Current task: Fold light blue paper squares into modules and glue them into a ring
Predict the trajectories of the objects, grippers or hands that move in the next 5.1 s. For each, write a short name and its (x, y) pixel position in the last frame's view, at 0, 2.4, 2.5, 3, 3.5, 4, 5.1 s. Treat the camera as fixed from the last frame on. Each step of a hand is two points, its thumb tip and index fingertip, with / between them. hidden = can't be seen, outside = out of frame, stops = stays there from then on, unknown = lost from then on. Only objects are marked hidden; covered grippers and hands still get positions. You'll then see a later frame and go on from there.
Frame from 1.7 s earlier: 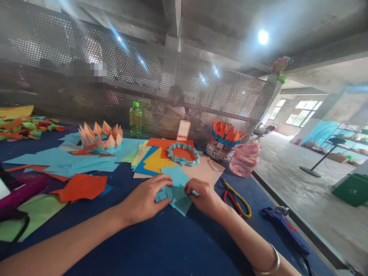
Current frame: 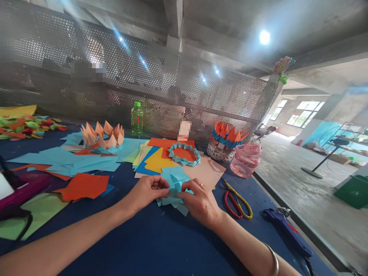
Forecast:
light blue folded paper module: (174, 189) (171, 196) (171, 196) (172, 194) stops
right hand: (184, 195)/(176, 197) (179, 195)/(180, 197) (179, 195)/(181, 197) (178, 195)/(179, 188) (179, 195)/(184, 183) (186, 191)/(184, 183) (184, 192)/(177, 192)

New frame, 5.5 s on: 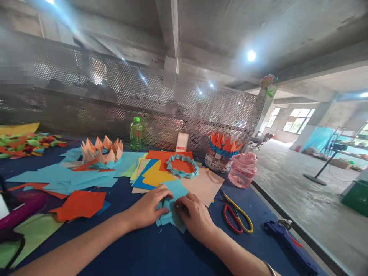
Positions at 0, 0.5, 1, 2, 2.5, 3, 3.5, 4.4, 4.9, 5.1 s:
light blue folded paper module: (171, 205) (172, 208) (175, 198) (177, 205) (170, 210) (172, 212) (175, 211) stops
left hand: (169, 210)/(173, 202) (165, 211)/(170, 212) (173, 202)/(175, 194) (175, 208)/(174, 217) (170, 217)/(174, 203) (168, 216)/(172, 216) (171, 217)/(175, 220) (172, 206)/(171, 210) (173, 202)/(171, 209) (172, 203)/(170, 209)
right hand: (182, 209)/(176, 207) (184, 210)/(176, 207) (182, 211)/(179, 205) (178, 213)/(178, 204) (182, 213)/(178, 213) (179, 214)/(175, 216) (179, 217)/(180, 218) (184, 213)/(185, 215) (183, 211)/(185, 215) (182, 210)/(185, 215)

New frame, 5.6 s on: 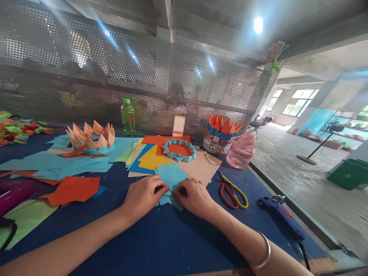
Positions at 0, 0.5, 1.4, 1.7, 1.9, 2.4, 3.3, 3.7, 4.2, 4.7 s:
left hand: (168, 187)/(166, 192) (169, 187)/(164, 193) (160, 187)/(168, 186) (157, 196)/(170, 196) (158, 198)/(170, 196) (157, 199)/(160, 202) (175, 211)/(173, 194) (170, 206)/(164, 192) (168, 199)/(162, 184) (166, 188)/(161, 186)
right hand: (177, 192)/(180, 196) (177, 192)/(181, 196) (182, 193)/(173, 185) (182, 192)/(169, 189) (181, 194)/(168, 195) (183, 201)/(176, 203) stops

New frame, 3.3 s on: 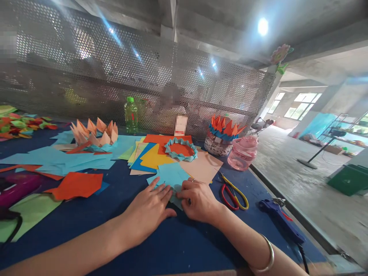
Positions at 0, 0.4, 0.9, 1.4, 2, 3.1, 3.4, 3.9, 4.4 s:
light blue folded paper module: (174, 195) (170, 193) (169, 192) (170, 194) (172, 183) (173, 187) (176, 185) (177, 190) (178, 188)
left hand: (176, 210)/(174, 193) (171, 205)/(166, 191) (170, 197)/(163, 182) (168, 187)/(162, 185) (170, 183)/(165, 184) (170, 189)/(173, 179) (168, 189)/(173, 195) (173, 196)/(175, 195) (174, 194)/(174, 201)
right hand: (186, 200)/(179, 202) (185, 200)/(177, 201) (186, 200)/(178, 200) (186, 200)/(177, 200) (184, 183)/(178, 179) (181, 184)/(179, 187) (182, 187)/(179, 182) (184, 197)/(180, 192) (184, 194)/(182, 194)

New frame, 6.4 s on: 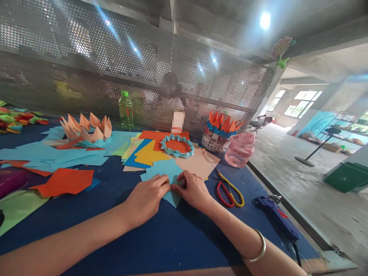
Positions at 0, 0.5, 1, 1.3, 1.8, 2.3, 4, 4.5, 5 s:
light blue folded paper module: (175, 183) (176, 182) (168, 180) (167, 181) (169, 180) (170, 185) (167, 189) stops
right hand: (173, 186)/(179, 181) (175, 187)/(178, 180) (173, 179)/(171, 180) (170, 185)/(171, 182) (177, 185)/(169, 183) (178, 188)/(166, 184) (167, 191)/(169, 190) (169, 191)/(171, 186) (171, 187)/(172, 184)

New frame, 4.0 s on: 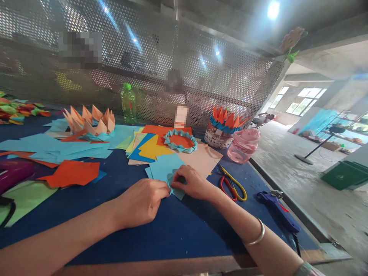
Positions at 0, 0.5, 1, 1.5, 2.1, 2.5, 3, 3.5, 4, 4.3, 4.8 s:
light blue folded paper module: (172, 182) (173, 182) (173, 181) (173, 182) (174, 179) (175, 177) (173, 177) (164, 168) (160, 164) (158, 163) (153, 160)
dark blue hot glue gun: (277, 208) (277, 208) (277, 208) (277, 208) (277, 208) (277, 208) (277, 208) (277, 208) (275, 207) (274, 204) (253, 159)
right hand: (172, 185)/(174, 184) (173, 184)/(176, 180) (176, 181)/(177, 178) (172, 185)/(176, 177) (177, 172)/(177, 169) (179, 168)/(182, 165) (178, 170)/(178, 164) (188, 165)/(184, 162) (269, 206)/(276, 206) (276, 205)/(279, 200) (239, 169)/(236, 164)

